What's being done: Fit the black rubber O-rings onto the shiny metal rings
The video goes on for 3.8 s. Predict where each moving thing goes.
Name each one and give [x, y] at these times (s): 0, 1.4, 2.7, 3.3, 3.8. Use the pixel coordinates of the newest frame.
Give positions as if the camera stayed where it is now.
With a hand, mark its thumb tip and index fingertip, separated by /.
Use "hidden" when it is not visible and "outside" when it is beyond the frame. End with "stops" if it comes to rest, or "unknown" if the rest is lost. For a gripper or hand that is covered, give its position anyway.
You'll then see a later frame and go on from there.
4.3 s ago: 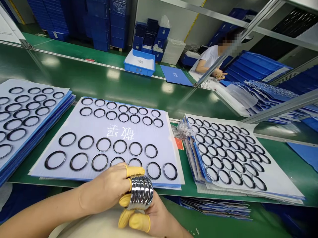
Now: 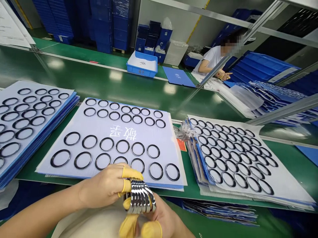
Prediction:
stack of shiny metal rings: [141, 196] [143, 198] [142, 190] [148, 192] [148, 193]
left hand: [131, 183]/[137, 196] [123, 192]/[116, 201] [123, 208]/[139, 205] [132, 206]/[137, 215] [136, 202]/[145, 216]
right hand: [147, 237]/[133, 237] [126, 213]/[117, 211] [127, 195]/[121, 186] [122, 224]/[122, 189] outside/[131, 201]

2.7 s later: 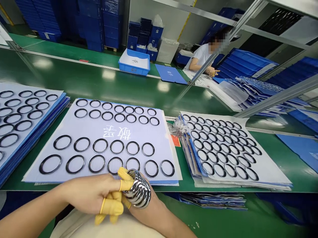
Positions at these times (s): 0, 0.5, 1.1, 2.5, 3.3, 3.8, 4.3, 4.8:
stack of shiny metal rings: [137, 189] [142, 191] [142, 191] [142, 190] [145, 187] [148, 179] [194, 159] [183, 154]
left hand: [118, 210]/[133, 205] [124, 208]/[132, 215] [128, 203]/[140, 215] [128, 194]/[140, 207] [135, 200]/[141, 204] [138, 185]/[137, 189] [134, 177]/[137, 176] [133, 180]/[136, 182]
right hand: [122, 196]/[115, 188] [117, 226]/[116, 190] outside/[125, 202] [125, 223]/[126, 174] [133, 203]/[133, 166] [139, 187]/[141, 160] [183, 158]/[183, 154] [179, 153]/[178, 153]

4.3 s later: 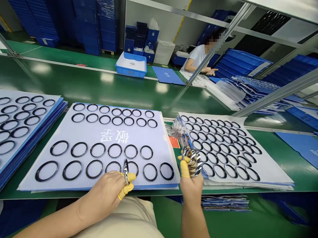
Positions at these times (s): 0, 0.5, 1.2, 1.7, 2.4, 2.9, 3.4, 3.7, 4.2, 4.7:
stack of shiny metal rings: [192, 162] [181, 156] [139, 189] [143, 187] [141, 191] [134, 194] [130, 189] [132, 196] [129, 200] [136, 199]
left hand: [130, 183]/[135, 181] [131, 186]/[134, 188] [123, 203]/[128, 211] [126, 197]/[131, 194] [132, 224]/[135, 211] [126, 200]/[136, 204] [127, 206]/[131, 192] [129, 219]/[138, 201] [115, 235]/[107, 220] [120, 229]/outside
right hand: [181, 161]/[181, 157] [177, 155]/[177, 155] [136, 211]/[122, 195] [148, 223]/[130, 173] outside/[130, 170] outside/[126, 181] [127, 209]/[125, 210] [121, 226]/[116, 237] [117, 220]/[123, 230] outside/[118, 193]

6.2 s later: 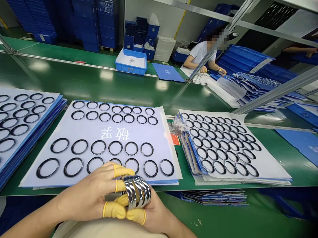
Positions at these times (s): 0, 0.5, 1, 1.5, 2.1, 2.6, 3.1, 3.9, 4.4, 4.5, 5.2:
stack of shiny metal rings: [137, 192] [135, 189] [140, 191] [132, 194] [134, 189] [135, 194] [131, 191] [135, 196] [132, 193] [132, 194] [118, 187]
left hand: [127, 223]/[132, 200] [123, 232]/[119, 223] [124, 235]/[132, 222] [126, 202]/[136, 204] [132, 220]/[137, 191] [127, 226]/[135, 195] [122, 225]/[117, 211] [127, 210]/[139, 201] [125, 222]/[136, 195] [125, 220]/[136, 193] [109, 207]/[124, 184]
right hand: [123, 221]/[116, 212] [118, 203]/[121, 205] [122, 229]/[121, 182] [117, 225]/[129, 171] [115, 223]/[117, 186] [116, 224]/[113, 216] [117, 207]/[120, 214] [117, 226]/[124, 186] [118, 230]/[122, 188] [120, 228]/[122, 185] [116, 215]/[114, 203]

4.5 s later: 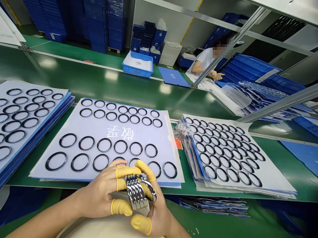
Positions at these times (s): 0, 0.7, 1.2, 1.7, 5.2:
stack of shiny metal rings: [139, 192] [127, 184] [107, 173] [76, 123] hidden
left hand: [134, 214]/[143, 190] [119, 201]/[132, 181] [103, 190]/[112, 171] [56, 174]/[57, 162] unknown
right hand: [127, 223]/[130, 182] [126, 208]/[123, 198] [96, 189]/[101, 191] [76, 128]/[79, 129] [151, 148]/[149, 147]

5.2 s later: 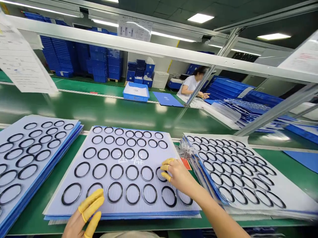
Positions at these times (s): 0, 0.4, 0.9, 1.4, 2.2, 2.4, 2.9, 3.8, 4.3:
shiny metal ring: [162, 174] [162, 174] [163, 171] [173, 182] [148, 206] [148, 207] [149, 205] [151, 206] [151, 216]
shiny metal ring: [147, 173] [147, 173] [146, 173] [150, 181] [131, 229] [131, 232] [135, 231] [147, 213] [148, 218]
right hand: [162, 172]/[160, 171] [166, 182]/[164, 181] [171, 179]/[168, 181] [192, 182]/[185, 186] [164, 202]/[158, 211] [162, 206]/[156, 217] [167, 208]/[156, 220] [163, 209]/[157, 218] [166, 221]/[157, 235]

